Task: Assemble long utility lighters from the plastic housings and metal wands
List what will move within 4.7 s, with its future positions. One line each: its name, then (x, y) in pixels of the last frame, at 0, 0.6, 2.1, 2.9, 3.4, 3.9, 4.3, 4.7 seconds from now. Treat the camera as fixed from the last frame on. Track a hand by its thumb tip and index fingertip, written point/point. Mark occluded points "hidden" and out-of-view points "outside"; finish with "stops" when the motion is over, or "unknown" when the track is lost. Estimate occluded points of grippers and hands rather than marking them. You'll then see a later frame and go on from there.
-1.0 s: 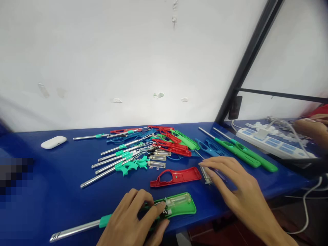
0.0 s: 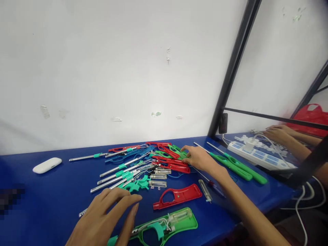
green lighter body with metal wand: (146, 231) (146, 231) (142, 236) (144, 238) (146, 238) (145, 236) (144, 228) (151, 204)
green housing cover half: (179, 152) (178, 194) (165, 229) (167, 232) (168, 231) (168, 232) (169, 225) (171, 204)
left hand: (136, 210)/(138, 197) (135, 206)/(136, 176) (137, 235)/(141, 240) (137, 240)/(145, 239) (136, 234)/outside (129, 240)/(143, 237) (127, 229)/(141, 227) (128, 216)/(139, 189)
right hand: (181, 158)/(181, 152) (194, 200)/(188, 185) (186, 232)/(177, 216) (188, 233)/(177, 218) (196, 237)/(182, 219) (196, 231)/(176, 223) (187, 232)/(178, 217) (175, 206)/(176, 209)

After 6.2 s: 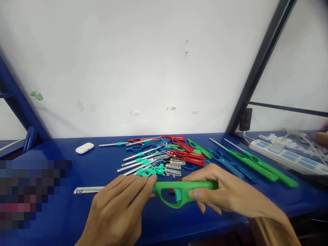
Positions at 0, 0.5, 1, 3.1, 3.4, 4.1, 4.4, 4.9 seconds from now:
green lighter body with metal wand: (159, 189) (154, 176) (148, 183) (144, 207) stops
green housing cover half: (183, 189) (176, 179) (166, 183) hidden hidden hidden hidden hidden
left hand: (138, 187)/(157, 184) (147, 182)/(148, 172) (148, 187)/(155, 177) (142, 210)/(155, 201) (142, 211)/(156, 199) (144, 209)/(156, 198) (143, 209)/(157, 198) (145, 211)/(157, 202)
right hand: (185, 194)/(185, 204) (188, 184)/(181, 175) (181, 182)/(170, 179) (159, 161)/(161, 157) (155, 164)/(155, 157) (157, 165)/(156, 158) (156, 163)/(155, 156) (172, 160)/(173, 165)

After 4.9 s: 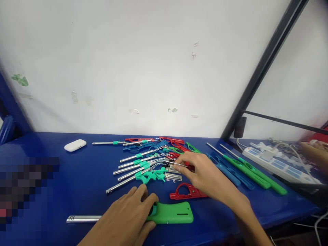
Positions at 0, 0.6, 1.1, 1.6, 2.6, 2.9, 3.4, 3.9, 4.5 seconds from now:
purple-handled screwdriver: (188, 167) (174, 163) (180, 158) (174, 165) (185, 182) (190, 184) (202, 179) (216, 179) (208, 187)
tiny metal screw: hidden hidden hidden hidden (168, 190) (172, 193) (176, 195) (174, 190) (174, 193)
left hand: (144, 220)/(156, 210) (141, 222)/(158, 202) (144, 218)/(158, 202) (143, 221)/(158, 199) (158, 194)/(166, 190) (169, 194)/(175, 199) (171, 196)/(175, 203) (169, 192)/(175, 190) (169, 195)/(177, 192)
right hand: (174, 164)/(174, 169) (161, 169)/(163, 165) (169, 160)/(171, 161) (161, 171)/(161, 164) (169, 188)/(170, 193) (170, 189)/(172, 195) (196, 180)/(196, 174) (209, 175)/(213, 177) (194, 175)/(207, 192)

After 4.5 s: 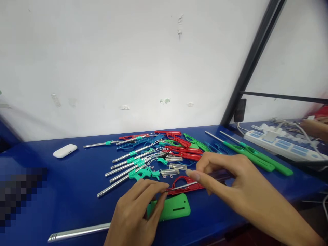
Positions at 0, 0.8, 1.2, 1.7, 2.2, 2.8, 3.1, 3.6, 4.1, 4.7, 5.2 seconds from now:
purple-handled screwdriver: (202, 182) (203, 183) (204, 183) (197, 177) (199, 172) stops
left hand: (162, 193)/(170, 189) (165, 193)/(174, 192) (160, 195)/(173, 191) (163, 194)/(172, 181) (179, 197)/(190, 182) (184, 194)/(193, 186) (183, 195)/(192, 183) (183, 195)/(191, 184) (182, 195)/(192, 184) (181, 196)/(191, 182) (181, 196)/(191, 186)
right hand: (185, 170)/(202, 187) (187, 172)/(201, 191) (185, 176)/(189, 167) (182, 176)/(190, 172) (192, 174)/(181, 157) (197, 171)/(182, 159) (198, 170)/(181, 158) (198, 170)/(182, 159) (203, 166)/(184, 153) stops

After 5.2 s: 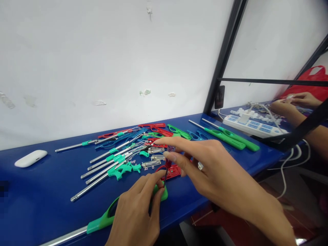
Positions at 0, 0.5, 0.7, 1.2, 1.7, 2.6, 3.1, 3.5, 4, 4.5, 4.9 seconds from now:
green lighter body with metal wand: (112, 215) (112, 214) (111, 212) (111, 215) (104, 225) (101, 228) (101, 228) (103, 228) (96, 233) (95, 232) (94, 231)
purple-handled screwdriver: (168, 163) (167, 163) (168, 162) (164, 169) (158, 173) (148, 179) (151, 179) (150, 179) (152, 182) (145, 181) (148, 181)
left hand: (158, 186)/(167, 176) (157, 184)/(165, 178) (157, 186)/(166, 177) (158, 193)/(166, 183) (149, 209)/(157, 191) (146, 207)/(155, 196) (147, 210)/(156, 201) (147, 211)/(154, 201) (150, 204)/(155, 195) (148, 192)/(157, 200) (145, 194)/(158, 203)
right hand: (169, 154)/(153, 144) (169, 154)/(152, 145) (168, 155)/(153, 146) (159, 163)/(147, 157) (147, 175)/(144, 166) (151, 177)/(124, 170) (154, 173)/(134, 174) (153, 174)/(130, 174) (117, 201)/(156, 188) (143, 171)/(133, 175) (150, 176)/(131, 172)

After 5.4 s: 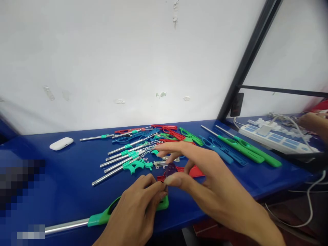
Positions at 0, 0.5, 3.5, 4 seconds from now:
green lighter body with metal wand: (113, 212) (113, 212) hidden (235, 146)
left hand: (160, 189)/(167, 200) (159, 192)/(166, 201) (148, 183)/(162, 178) (155, 187)/(165, 172)
right hand: (159, 173)/(157, 156) (163, 179)/(153, 162) unknown

